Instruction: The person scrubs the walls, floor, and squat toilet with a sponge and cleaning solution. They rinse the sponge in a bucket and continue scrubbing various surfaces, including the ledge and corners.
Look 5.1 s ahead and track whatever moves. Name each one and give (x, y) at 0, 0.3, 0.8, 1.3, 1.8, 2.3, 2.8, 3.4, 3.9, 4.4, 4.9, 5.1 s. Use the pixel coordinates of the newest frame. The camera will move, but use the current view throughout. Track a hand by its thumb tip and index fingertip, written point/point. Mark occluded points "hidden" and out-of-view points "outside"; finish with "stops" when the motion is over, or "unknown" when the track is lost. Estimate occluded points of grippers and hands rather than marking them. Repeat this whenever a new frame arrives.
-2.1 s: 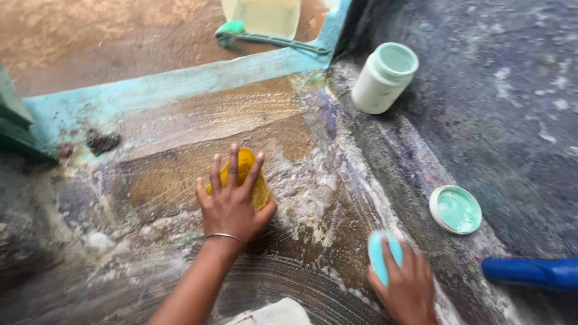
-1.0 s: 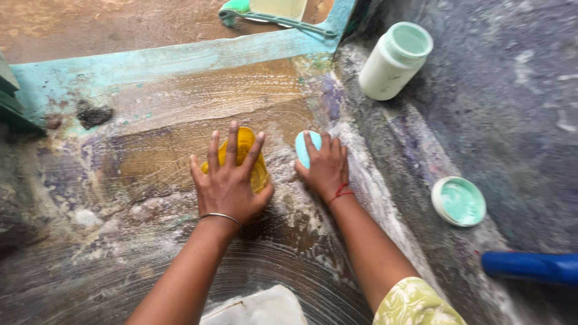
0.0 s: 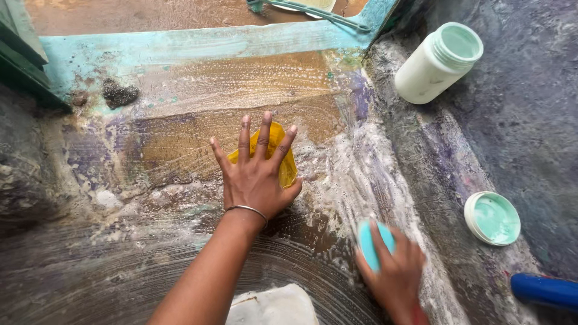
turquoise scrub brush: (377, 246) (349, 164) (350, 183) (330, 302) (359, 274) outside outside outside hidden hidden hidden hidden
small yellow plastic container: (266, 158) (266, 162) (264, 160) (267, 162) (269, 163) (377, 243) outside outside outside hidden hidden hidden
left hand: (299, 183)/(291, 129) (302, 185)/(293, 130) (299, 184)/(291, 131) (300, 185)/(293, 132) (304, 188)/(297, 133) (387, 271)/(413, 215) outside outside outside unknown
right hand: (354, 249)/(369, 220) (334, 180)/(350, 155) (334, 192)/(350, 169) (318, 299)/(326, 264) (345, 276)/(368, 252) outside outside outside unknown

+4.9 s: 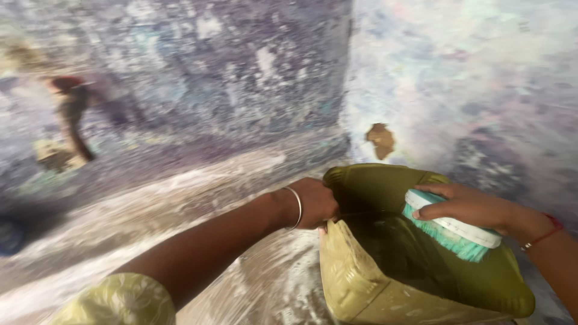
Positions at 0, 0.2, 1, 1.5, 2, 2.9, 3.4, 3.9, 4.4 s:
turquoise scrub brush: (450, 227) (382, 189) (143, 218) (135, 218) (141, 213) (209, 173) (170, 186) (172, 185) (166, 179)
large olive-green plastic bucket: (420, 251) (361, 214) (142, 249) (152, 237) stops
tap with red handle: (70, 107) (70, 107) (70, 107) (70, 107) (58, 117) (56, 120) (44, 120) (47, 115) hidden
left hand: (323, 232)/(325, 221) (268, 210)/(268, 201) (11, 265)/(8, 276) outside/(2, 84) (37, 99)/(47, 101) (20, 85)/(6, 96) (13, 91)/(5, 83) (1, 78)/(27, 95) (9, 54)/(14, 48)
right hand: (414, 215)/(415, 190) (354, 191)/(355, 158) (119, 231)/(133, 168) (130, 242)/(121, 177) (129, 237)/(128, 171) (184, 156)/(208, 127) (137, 173)/(163, 139) (142, 170)/(166, 140) (143, 166)/(174, 129)

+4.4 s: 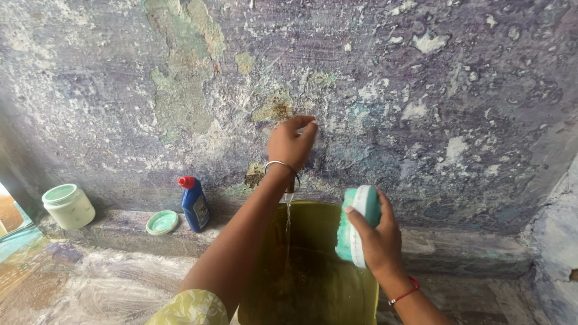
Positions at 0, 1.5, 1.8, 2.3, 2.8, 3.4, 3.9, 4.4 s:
turquoise scrub brush: (358, 227) outside outside outside outside outside outside outside
left hand: (315, 126)/(313, 121) (402, 293)/(406, 276) (402, 292)/(408, 280) (395, 304)/(399, 290) (419, 296)/(429, 286) (413, 297)/(421, 292) (406, 300)/(413, 293) (408, 299)/(420, 292)
right hand: (352, 212)/(374, 192) outside/(503, 316) outside outside outside outside outside outside

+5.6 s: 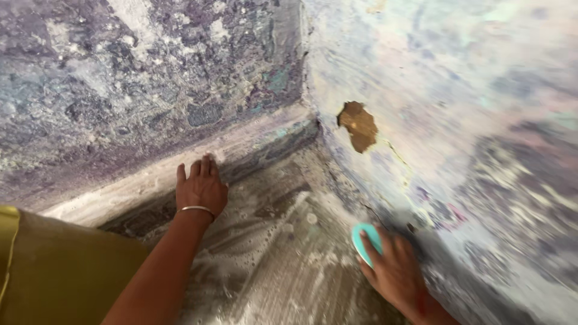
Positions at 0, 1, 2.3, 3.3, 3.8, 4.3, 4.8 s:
turquoise scrub brush: (368, 246) (244, 208) (205, 233) (261, 213) (337, 199) (343, 267) outside
left hand: (221, 184)/(210, 156) (210, 192)/(213, 159) (212, 195)/(213, 162) (211, 192)/(210, 159) (215, 264)/(225, 230) outside/(223, 292) outside/(226, 309)
right hand: (364, 263)/(365, 233) (251, 211)/(251, 197) (222, 220)/(221, 210) (254, 230)/(256, 211) (320, 218)/(325, 193) (333, 285)/(332, 256) outside/(294, 316)

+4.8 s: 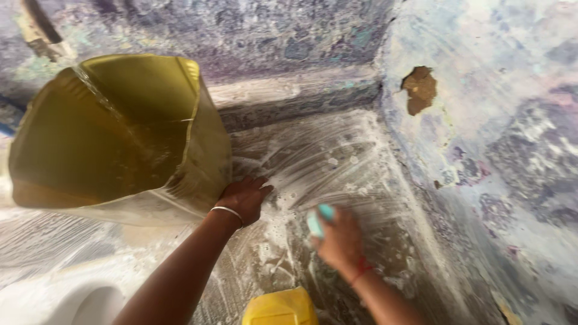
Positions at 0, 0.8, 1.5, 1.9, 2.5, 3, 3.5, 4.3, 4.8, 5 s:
turquoise scrub brush: (322, 221) (321, 217) (370, 243) (432, 255) (411, 206) outside (461, 267) (480, 306) (451, 263) (463, 268)
left hand: (252, 202)/(269, 187) (260, 216)/(258, 209) (296, 215)/(292, 204) (308, 225)/(305, 210) (334, 226)/(332, 211) (364, 244)/(361, 231) (364, 249)/(359, 229) (361, 248)/(359, 214) (375, 256)/(376, 223) (373, 253)/(372, 217)
right hand: (316, 236)/(319, 208) (309, 227)/(314, 196) (357, 259)/(366, 228) (409, 260)/(430, 234) (394, 218)/(413, 198) outside/(496, 305) (440, 276)/(457, 255) (458, 312)/(478, 291) (431, 268)/(453, 251) (442, 279)/(464, 258)

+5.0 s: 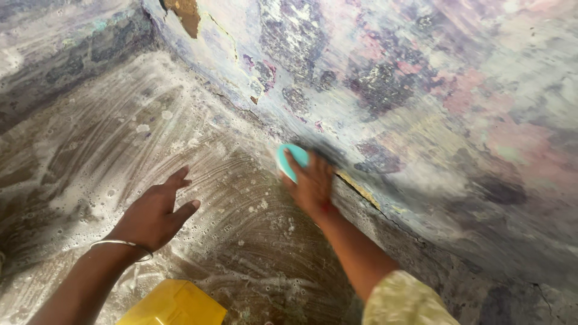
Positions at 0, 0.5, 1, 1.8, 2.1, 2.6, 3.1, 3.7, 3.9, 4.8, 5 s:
turquoise scrub brush: (294, 162) (333, 198) (290, 173) (138, 234) (228, 161) (185, 271) (72, 217) (78, 247) (98, 239) (153, 306) (134, 299)
small yellow plastic container: (173, 306) (173, 306) (173, 306) (194, 305) (183, 295) outside outside outside stops
left hand: (196, 202)/(184, 167) (222, 204)/(216, 169) (112, 237)/(114, 205) outside/(168, 305) outside/(151, 291) outside/(38, 299) (9, 289)/(20, 266) (11, 261)/(11, 243) (8, 262)/(9, 244) (26, 267)/(16, 250) (28, 269)/(19, 251)
right hand: (285, 180)/(290, 154) (319, 211)/(325, 186) (278, 185)/(285, 161) (149, 254)/(128, 221) (212, 183)/(218, 148) (190, 290)/(157, 258) (82, 246)/(49, 212) (78, 274)/(58, 246) (100, 264)/(76, 233) outside/(123, 310) (150, 324)/(113, 307)

